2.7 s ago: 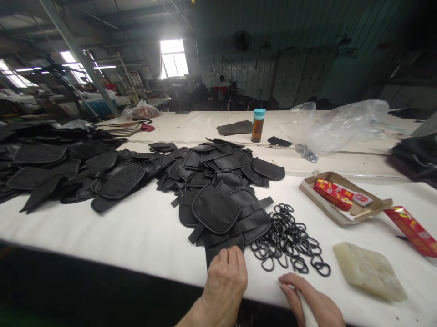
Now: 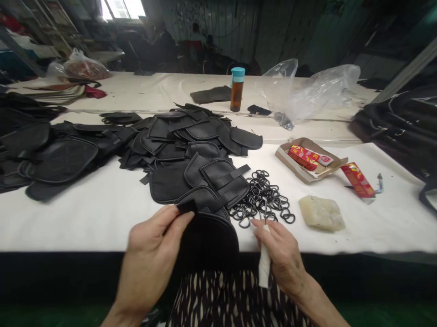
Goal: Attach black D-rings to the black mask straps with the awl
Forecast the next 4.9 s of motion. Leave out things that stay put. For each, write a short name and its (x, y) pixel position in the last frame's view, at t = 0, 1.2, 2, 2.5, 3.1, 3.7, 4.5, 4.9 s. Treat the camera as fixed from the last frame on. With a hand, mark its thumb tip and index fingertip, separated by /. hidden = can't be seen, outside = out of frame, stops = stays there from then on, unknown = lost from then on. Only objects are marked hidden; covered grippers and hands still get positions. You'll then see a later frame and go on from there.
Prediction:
white-handled awl: (264, 254) (243, 229) (233, 239) (245, 243) (242, 235) (253, 230) (243, 295) (235, 275)
black mask piece with strap: hidden (218, 249) (214, 252) (219, 252) (220, 254) (221, 242) (207, 242) (208, 248)
black D-ring: hidden (231, 213) (223, 216) (223, 220) (221, 222) (225, 214) hidden hidden
right hand: (261, 234)/(254, 235) (243, 211)/(235, 212) (228, 228)/(224, 230) (235, 222)/(233, 221) (227, 222)/(232, 218) (234, 215)/(240, 214) (229, 259)/(225, 267) (226, 254)/(229, 255)

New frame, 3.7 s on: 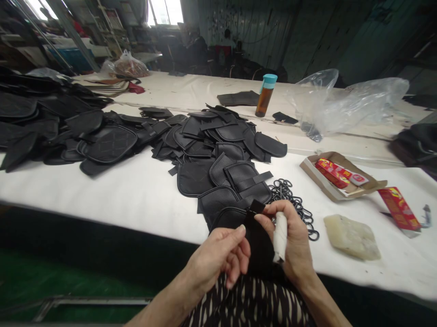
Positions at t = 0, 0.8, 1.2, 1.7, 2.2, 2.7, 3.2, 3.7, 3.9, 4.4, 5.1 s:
white-handled awl: (280, 236) (268, 298) (257, 276) (258, 276) (275, 271) (268, 246) (268, 245) (268, 243) (267, 241) (266, 238) (245, 289)
black mask piece with strap: (247, 241) (235, 238) (235, 244) (235, 244) (235, 242) (233, 243) (233, 243) (233, 242) (232, 241) (232, 234) (233, 230)
black D-ring: (251, 214) hidden hidden hidden hidden (231, 267) (232, 265) (232, 262) (231, 260) (231, 253) (233, 252)
left hand: (243, 222)/(249, 251) (240, 234)/(250, 245) (234, 242)/(248, 249) (244, 244)/(254, 257) (240, 240)/(254, 249) (234, 237)/(242, 250) (235, 237)/(243, 248) (235, 235)/(243, 247) (235, 233)/(243, 245) (233, 229)/(241, 238) (233, 230)/(235, 238)
right hand: (260, 217)/(267, 217) (253, 259)/(250, 265) (249, 253)/(251, 255) (249, 253)/(251, 257) (259, 245)/(264, 244) (249, 225)/(258, 228) (250, 225)/(259, 229) (248, 224)/(259, 227) (248, 222)/(258, 225) (249, 219)/(259, 222) (241, 255)/(242, 265)

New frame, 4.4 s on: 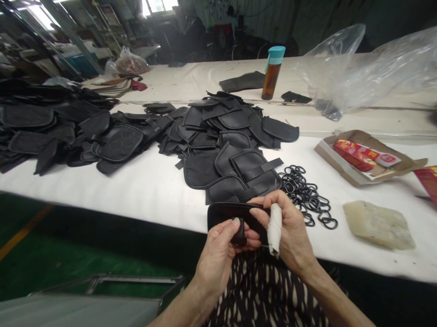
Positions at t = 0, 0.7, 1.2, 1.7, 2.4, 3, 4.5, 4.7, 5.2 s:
white-handled awl: (274, 228) (255, 277) (257, 279) (265, 278) outside outside (320, 240) (313, 237) (307, 254)
black mask piece with strap: (239, 224) (239, 220) (239, 219) (241, 219) (248, 207) (247, 205) (250, 215) stops
black D-ring: (239, 243) (241, 242) (242, 240) (241, 240) (247, 226) (249, 225) (251, 232) stops
left hand: (240, 219)/(249, 228) (240, 220)/(243, 228) (244, 223)/(247, 233) (244, 220)/(249, 228) (252, 210)/(256, 212) (253, 213)/(255, 211) (252, 215)/(264, 221) stops
right hand: (256, 209)/(266, 211) (249, 245)/(251, 254) (251, 247)/(250, 254) (253, 248)/(258, 254) (431, 232)/(425, 248) (429, 225)/(431, 246) (289, 222)/(288, 227) (283, 222)/(282, 228) (275, 237)/(279, 242)

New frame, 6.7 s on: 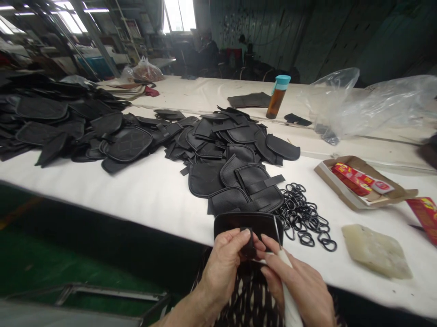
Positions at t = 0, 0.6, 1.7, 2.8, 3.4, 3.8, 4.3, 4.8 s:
white-handled awl: (289, 289) (319, 293) (277, 245) (292, 237) (281, 242) (281, 249) (298, 244) (296, 245)
black mask piece with strap: (248, 231) (145, 133) stops
black mask piece with strap: (230, 203) (230, 203) (238, 235) (264, 259) (262, 259) (260, 258) (266, 258) (266, 257)
black D-ring: hidden hidden hidden (276, 223) (267, 218) (265, 220) stops
left hand: (249, 229)/(256, 242) (194, 136)/(197, 140) (245, 209)/(239, 211) (267, 225)/(273, 226) (267, 224)/(273, 235) (264, 225)/(270, 216) stops
right hand: (267, 265)/(259, 255) (293, 268)/(290, 257) (272, 231)/(265, 231) (286, 218)/(279, 214) (275, 227)/(266, 223) (275, 233)/(265, 233) (276, 224)/(282, 222) (275, 223)/(282, 224)

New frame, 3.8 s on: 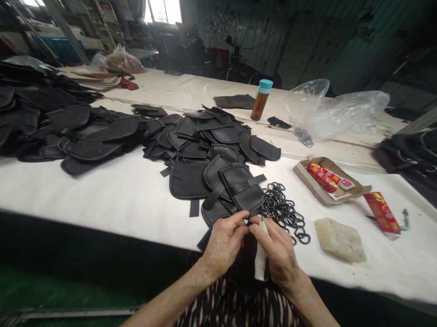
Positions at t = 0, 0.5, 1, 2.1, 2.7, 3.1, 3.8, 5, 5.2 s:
white-handled awl: (262, 248) (278, 242) (276, 243) (266, 309) (258, 281) (259, 278) (267, 290) (269, 271) (269, 272)
black mask piece with strap: (242, 259) (248, 259) (249, 258) (236, 239) (236, 238) (237, 240) (238, 243) (233, 255) (231, 256)
black D-ring: (247, 221) (246, 221) (245, 221) (239, 254) (236, 262) hidden hidden hidden hidden
left hand: (247, 226)/(252, 216) (248, 226)/(250, 218) (249, 226)/(251, 219) (243, 239)/(249, 249) (230, 235)/(238, 243) (243, 243)/(246, 265) (246, 250)/(249, 270) (241, 254)/(249, 269) (240, 254)/(246, 272)
right hand: (256, 233)/(247, 233) (258, 224)/(263, 221) (257, 223)/(264, 224) (254, 268)/(249, 273) (246, 251)/(248, 252) (247, 253)/(250, 254) (258, 256)/(262, 258) (253, 243)/(261, 249) (252, 244)/(259, 249)

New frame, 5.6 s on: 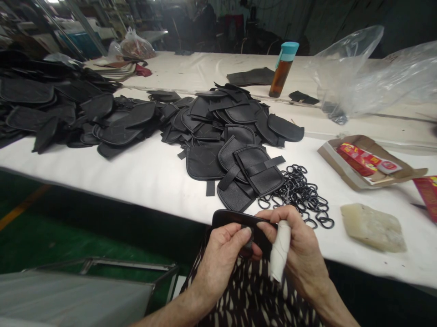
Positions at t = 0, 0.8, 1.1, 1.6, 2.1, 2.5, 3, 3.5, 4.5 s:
white-handled awl: (280, 249) (262, 249) (261, 251) (278, 226) (275, 236) (276, 224) (339, 243) (282, 207) (436, 264)
black mask piece with strap: (244, 231) (238, 231) (237, 229) (243, 225) (240, 216) (241, 215) (247, 210) (244, 204) (251, 198)
black D-ring: (247, 252) hidden hidden hidden hidden hidden (246, 227) (243, 221) (249, 215)
left hand: (251, 226)/(259, 240) (253, 232)/(263, 239) (252, 230)/(261, 243) (252, 227)/(259, 240) (251, 222)/(263, 222) (249, 220)/(259, 221) (248, 210)/(255, 220) (246, 204)/(252, 213) (252, 200)/(255, 206)
right hand: (262, 225)/(269, 227) (263, 232)/(258, 229) (262, 233)/(256, 231) (260, 212)/(267, 210) (259, 216)/(262, 217) (257, 208)/(264, 205) (302, 217)/(318, 216) (269, 192)/(276, 195) (393, 234)/(373, 223)

